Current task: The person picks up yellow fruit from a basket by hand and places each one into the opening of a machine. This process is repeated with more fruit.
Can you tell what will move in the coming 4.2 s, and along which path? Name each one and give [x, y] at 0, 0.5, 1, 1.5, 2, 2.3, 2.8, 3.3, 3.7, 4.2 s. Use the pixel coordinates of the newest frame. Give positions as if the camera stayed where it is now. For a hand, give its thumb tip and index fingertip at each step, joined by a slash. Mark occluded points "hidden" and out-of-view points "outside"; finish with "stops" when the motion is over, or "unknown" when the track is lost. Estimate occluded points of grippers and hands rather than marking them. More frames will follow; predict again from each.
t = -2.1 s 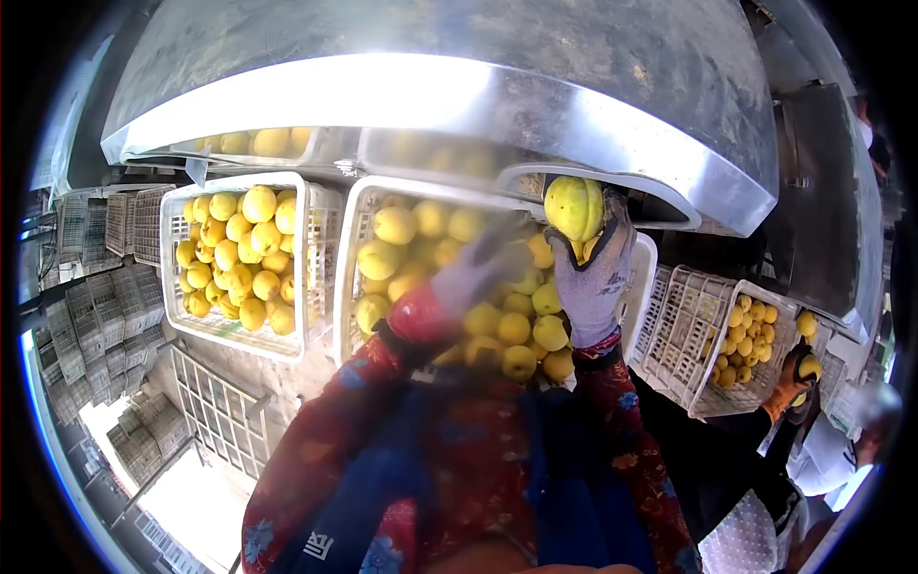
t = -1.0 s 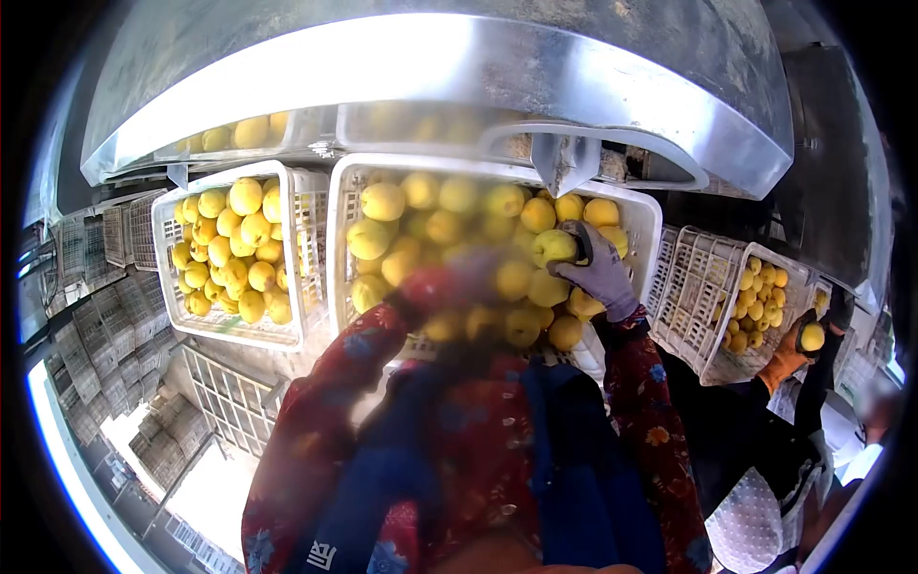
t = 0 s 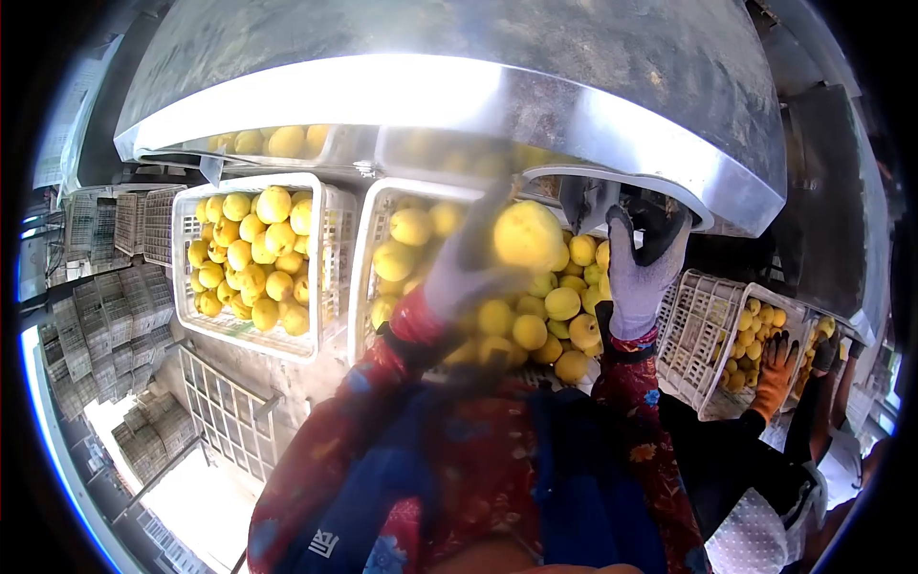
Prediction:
yellow peach: [526, 235] [574, 256] [597, 214] hidden hidden hidden hidden hidden hidden hidden
yellow peach: [562, 303] [562, 303] [562, 303] [562, 303] [573, 291] [612, 285] hidden hidden hidden hidden
yellow peach: hidden hidden hidden hidden [506, 275] [518, 255] [532, 230] hidden hidden hidden
left hand: [526, 280]/[506, 187] [559, 291]/[546, 209] [562, 274]/[550, 211] [528, 348]/[538, 325] [511, 299]/[506, 252] [515, 270]/[517, 225] [510, 230]/[528, 217] [533, 358]/[531, 324] [498, 362]/[515, 328] [468, 310]/[458, 268]
right hand: [599, 224]/[643, 190] [550, 290]/[600, 240] [569, 233]/[627, 202] [590, 275]/[600, 250] [547, 319]/[570, 265] [563, 306]/[607, 258] [582, 245]/[634, 203] [580, 183]/[639, 166] [545, 310]/[546, 287] [526, 293]/[542, 266]

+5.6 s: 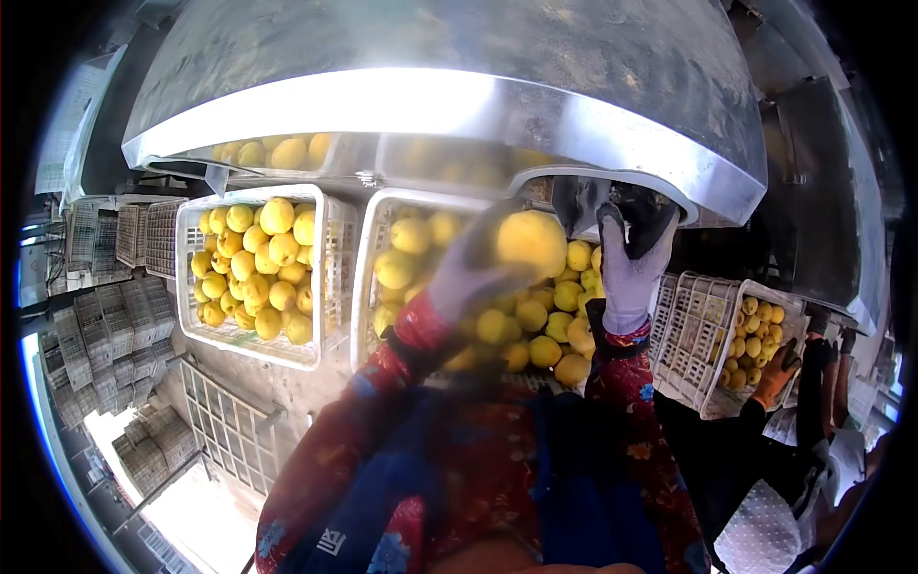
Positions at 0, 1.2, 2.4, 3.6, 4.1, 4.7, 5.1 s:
blemished yellow peach: hidden [519, 243] hidden [523, 253] [581, 266] hidden hidden
yellow peach: hidden hidden hidden hidden [509, 249] [554, 242] hidden
left hand: [534, 274]/[520, 204] [501, 318]/[498, 278] [519, 256]/[504, 190] [490, 303]/[491, 277] [518, 290]/[504, 214] [556, 276]/[523, 192] [470, 318]/[471, 285]
right hand: [583, 221]/[629, 189] [539, 275]/[551, 240] [594, 222]/[633, 190] [511, 260]/[540, 237] [555, 289]/[611, 246] [550, 279]/[599, 225] [579, 181]/[627, 165]

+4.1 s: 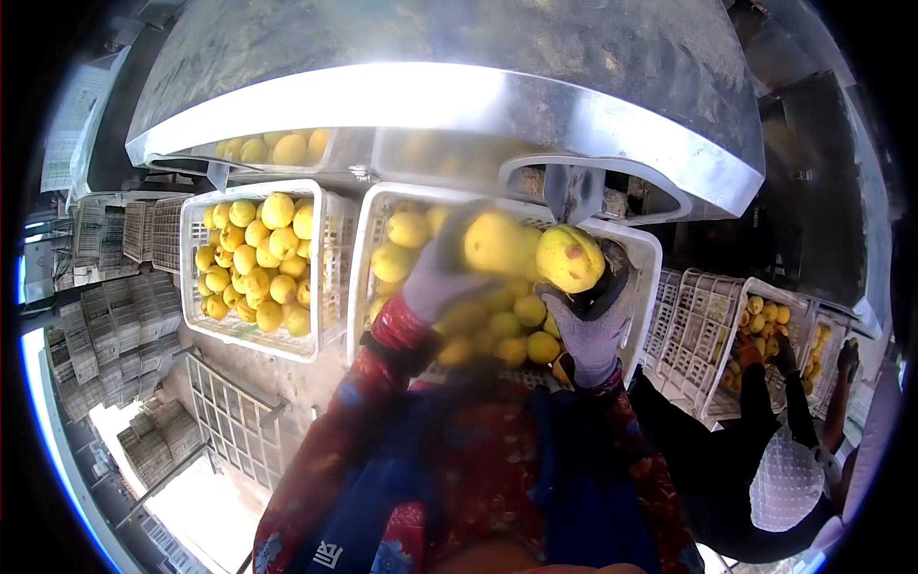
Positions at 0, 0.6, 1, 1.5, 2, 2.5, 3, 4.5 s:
yellow peach: [495, 241] [540, 234] hidden hidden hidden hidden hidden hidden
yellow-green peach: hidden hidden hidden [476, 226] [520, 260] [579, 173] hidden hidden
yellow peach: hidden hidden hidden hidden [460, 267] [505, 237] [547, 238] hidden
yellow peach: [390, 261] [390, 261] [390, 261] [390, 261] [390, 261] [390, 261] [390, 261] [493, 269]
left hand: [503, 283]/[492, 206] [543, 268]/[510, 183] [462, 311]/[464, 278] [457, 318]/[445, 281] [470, 269]/[484, 243] [503, 261]/[494, 191] [534, 255]/[529, 198] [489, 297]/[491, 265]
right hand: [543, 282]/[600, 238] [538, 271]/[586, 216] [569, 172]/[619, 155] [470, 235]/[488, 222] [519, 305]/[551, 234] [566, 182]/[614, 161] [531, 268]/[582, 218] [526, 294]/[568, 247]

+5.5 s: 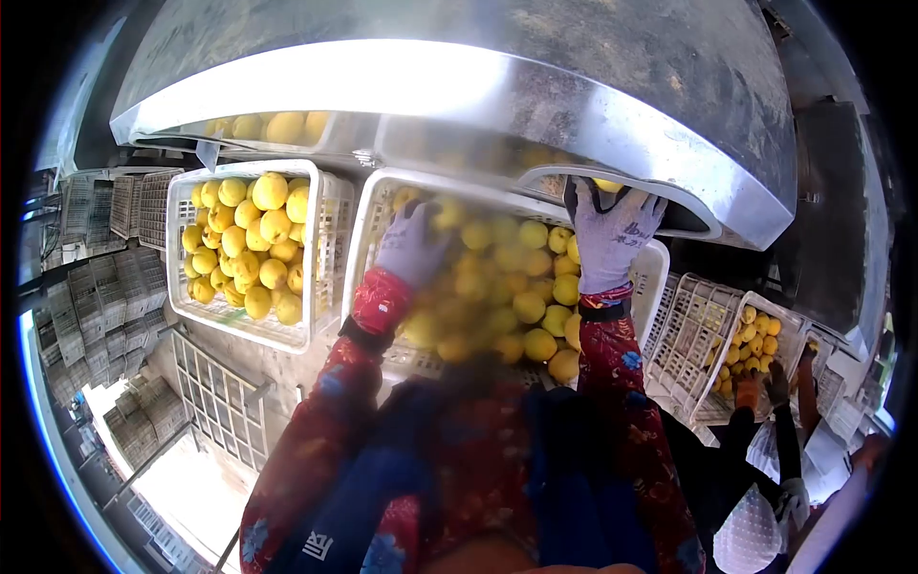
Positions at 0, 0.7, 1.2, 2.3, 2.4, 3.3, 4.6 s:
yellow peach: hidden [420, 229] [500, 257] hidden hidden hidden hidden
yellow-green peach: hidden [485, 242] [573, 265] hidden hidden hidden hidden
yellow peach: hidden hidden hidden hidden hidden [470, 247] [592, 232]
left hand: [447, 232]/[438, 203] [437, 243]/[420, 219] [491, 265]/[503, 227] [482, 233]/[479, 209] [476, 237]/[467, 210] [465, 253]/[480, 235] [552, 258]/[551, 201]
right hand: [586, 182]/[646, 167] [478, 256]/[489, 221] [543, 287]/[609, 243] [587, 172]/[653, 164] [606, 185]/[655, 178] [523, 280]/[548, 226] [566, 254]/[630, 212]

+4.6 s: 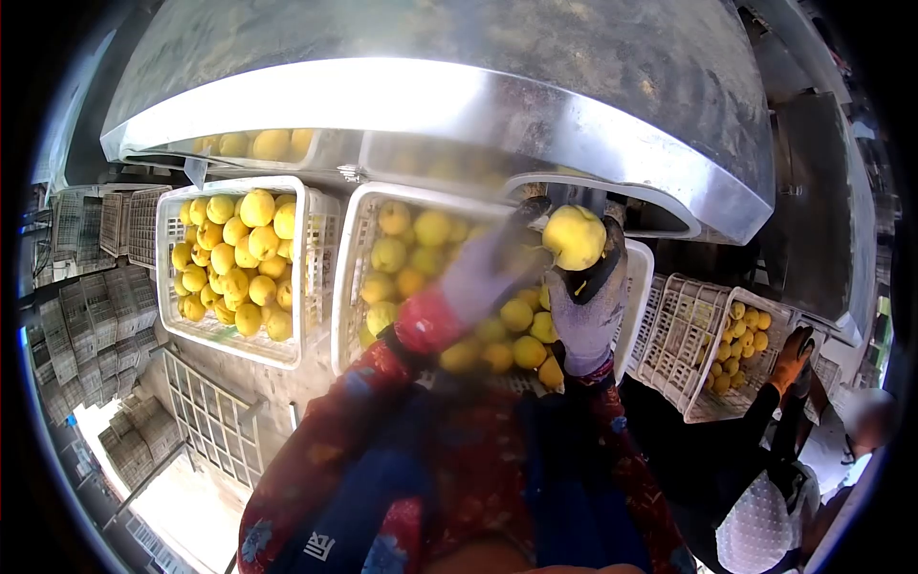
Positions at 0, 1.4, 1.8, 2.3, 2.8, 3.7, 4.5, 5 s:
yellow peach: hidden [565, 270] [588, 192] hidden hidden hidden hidden hidden
yellow peach: hidden [508, 261] [501, 233] [565, 243] hidden hidden hidden hidden
yellow-green peach: hidden hidden hidden hidden hidden [513, 262] [580, 213] hidden
left hand: [536, 265]/[532, 209] [508, 273]/[513, 230] [507, 263]/[499, 196] [527, 268]/[526, 219] [528, 319]/[534, 313] [509, 289]/[507, 221] [506, 287]/[525, 246] [543, 360]/[546, 351]
right hand: [549, 260]/[610, 215] [546, 304]/[597, 256] [569, 195]/[610, 176] [545, 264]/[600, 226] [591, 281]/[607, 260] [553, 328]/[603, 273] [557, 238]/[611, 203] [582, 308]/[593, 279]

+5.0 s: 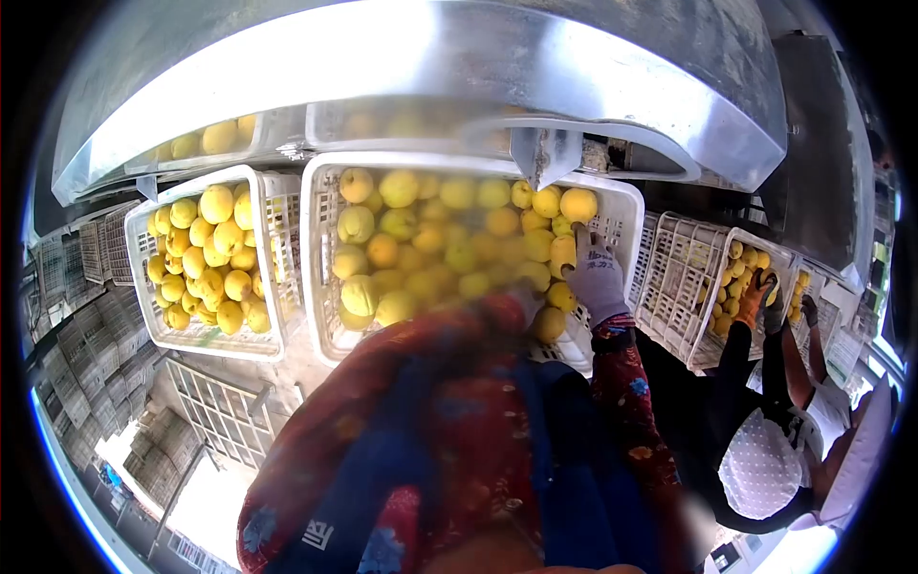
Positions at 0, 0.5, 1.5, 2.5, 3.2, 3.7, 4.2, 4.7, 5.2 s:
yellow peach: [565, 254] [545, 271] hidden hidden hidden hidden hidden hidden hidden
yellow peach: hidden [491, 231] [475, 214] hidden hidden hidden hidden hidden hidden
yellow-green peach: hidden hidden hidden [561, 229] [515, 265] [555, 161] hidden hidden hidden
yellow-green peach: hidden hidden hidden hidden [461, 243] [450, 228] [507, 207] hidden hidden
left hand: [533, 315]/[536, 305] [494, 254]/[491, 207] [482, 268]/[454, 160] [501, 273]/[504, 250] [463, 260]/[462, 214] [439, 253]/[448, 186] [513, 250]/[474, 156] [502, 261]/[493, 227] [498, 314]/[504, 306]
right hand: [569, 258]/[579, 226] [557, 271]/[560, 235] [549, 137]/[604, 111] [559, 226]/[575, 203] [524, 296]/[540, 224] [525, 184]/[594, 146] [487, 257]/[552, 194] [545, 132]/[598, 112] [564, 219]/[594, 195]

